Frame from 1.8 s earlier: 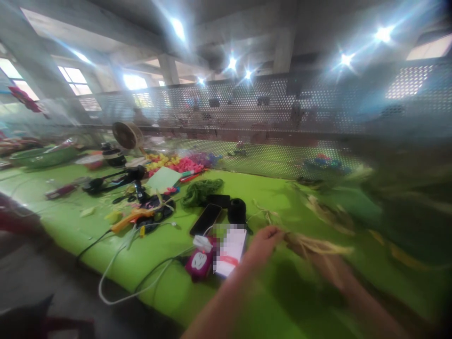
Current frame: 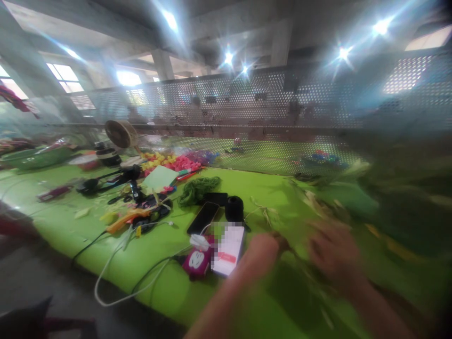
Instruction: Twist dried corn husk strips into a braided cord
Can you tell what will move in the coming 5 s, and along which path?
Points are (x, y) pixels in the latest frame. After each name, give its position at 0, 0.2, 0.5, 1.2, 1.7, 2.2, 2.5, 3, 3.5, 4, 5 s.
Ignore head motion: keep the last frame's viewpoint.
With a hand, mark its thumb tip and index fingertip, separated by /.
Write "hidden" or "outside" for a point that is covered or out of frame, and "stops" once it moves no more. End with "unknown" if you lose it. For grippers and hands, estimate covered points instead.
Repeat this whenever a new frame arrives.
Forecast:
bunch of dried corn husk strips: (297, 257) (298, 257) (300, 257) (284, 235) (283, 237) (286, 235) (291, 241) (285, 222) (290, 227) (297, 234) (298, 254)
right hand: (311, 240)/(306, 244) (309, 240)/(306, 245) (307, 232)/(305, 230) (290, 248)/(283, 235) (294, 244)/(286, 239) (296, 240)/(293, 234) (302, 237)/(293, 230) (306, 243)/(310, 250) unknown

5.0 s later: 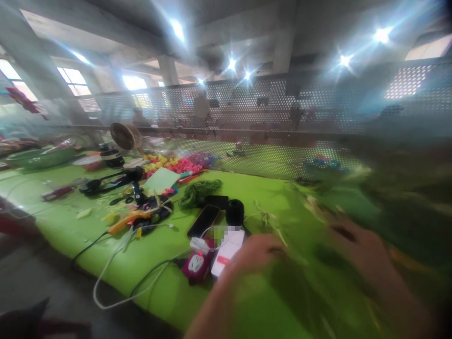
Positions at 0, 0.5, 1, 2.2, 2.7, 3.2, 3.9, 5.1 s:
bunch of dried corn husk strips: (299, 260) (300, 238) (302, 244) (289, 245) (289, 244) (297, 244) (297, 254) (298, 260)
left hand: (283, 252)/(288, 258) (286, 236)/(287, 243) (293, 242)/(293, 252) (281, 244)/(285, 251) (282, 246)/(288, 250) (282, 237)/(283, 233) (286, 257)/(299, 258) (284, 262)/(299, 268)

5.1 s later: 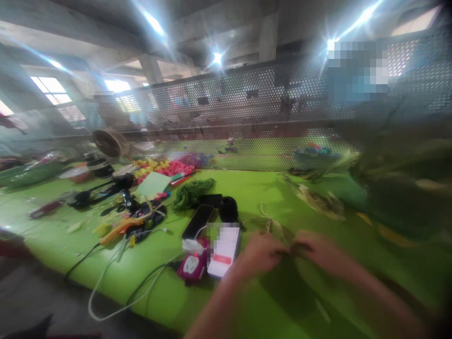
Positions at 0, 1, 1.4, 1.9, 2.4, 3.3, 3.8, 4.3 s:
bunch of dried corn husk strips: (291, 250) (290, 247) (288, 244) (291, 248) (290, 244) (289, 242) (286, 239) (285, 240)
left hand: (277, 253)/(293, 258) (281, 252)/(289, 256) (282, 251)/(288, 248) (280, 255)/(293, 251) (287, 250)/(288, 250) (288, 245)/(282, 240) (282, 247)/(285, 241) (290, 248)/(288, 245)
right hand: (295, 248)/(294, 256) (294, 247)/(294, 254) (295, 247)/(294, 254) (294, 249)/(294, 255) (294, 248)/(292, 254) (293, 247)/(293, 252) (293, 239)/(294, 239) (290, 237)/(291, 238)

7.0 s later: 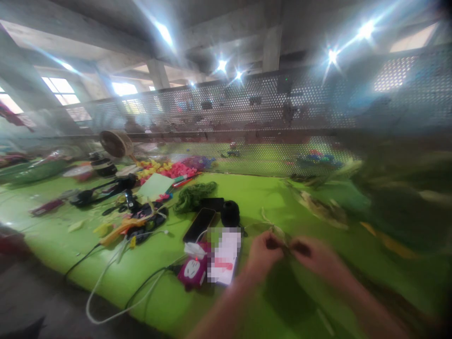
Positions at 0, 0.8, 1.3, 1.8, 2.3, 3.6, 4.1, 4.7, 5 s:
left hand: (285, 253)/(282, 246) (283, 250)/(287, 247) (280, 247)/(283, 244) (278, 234)/(276, 236) (276, 232)/(274, 237) (284, 250)/(286, 246) (281, 241)/(279, 241) (282, 248)/(286, 246) (286, 251)/(286, 248)
right hand: (294, 251)/(291, 255) (293, 249)/(288, 250) (294, 246)/(288, 244) (295, 245)/(294, 248) (299, 244)/(298, 249) (297, 233)/(294, 232) (291, 247)/(283, 245) (293, 245)/(287, 244) (293, 243)/(287, 238)

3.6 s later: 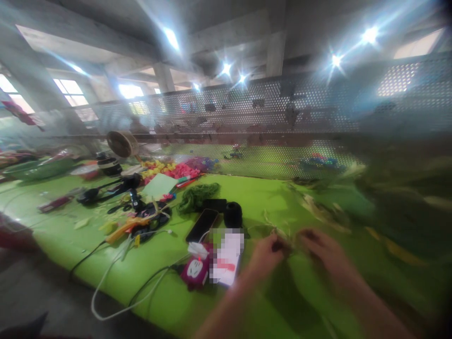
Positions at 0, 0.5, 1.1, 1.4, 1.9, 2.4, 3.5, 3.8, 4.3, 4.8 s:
left hand: (287, 252)/(289, 249) (284, 244)/(282, 243) (285, 250)/(288, 248) (289, 253)/(289, 251) (284, 241)/(281, 243) (288, 248)/(285, 246) (287, 249)/(289, 249) (288, 248)/(288, 245) (286, 243)/(287, 243) (277, 232)/(275, 238)
right hand: (300, 235)/(297, 235) (294, 249)/(286, 247) (296, 248)/(289, 247) (295, 245)/(290, 241) (292, 246)/(288, 243) (292, 251)/(289, 255) (294, 247)/(291, 252) (294, 247)/(291, 251) (291, 244)/(290, 250) (295, 248)/(292, 251)

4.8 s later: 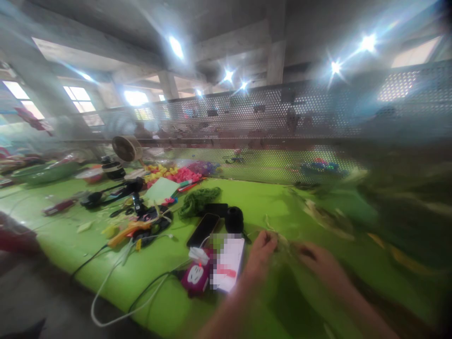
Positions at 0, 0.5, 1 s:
left hand: (278, 238)/(276, 244) (289, 245)/(286, 250) unknown
right hand: (297, 254)/(294, 257) (293, 255)/(288, 250) (298, 251)/(292, 250)

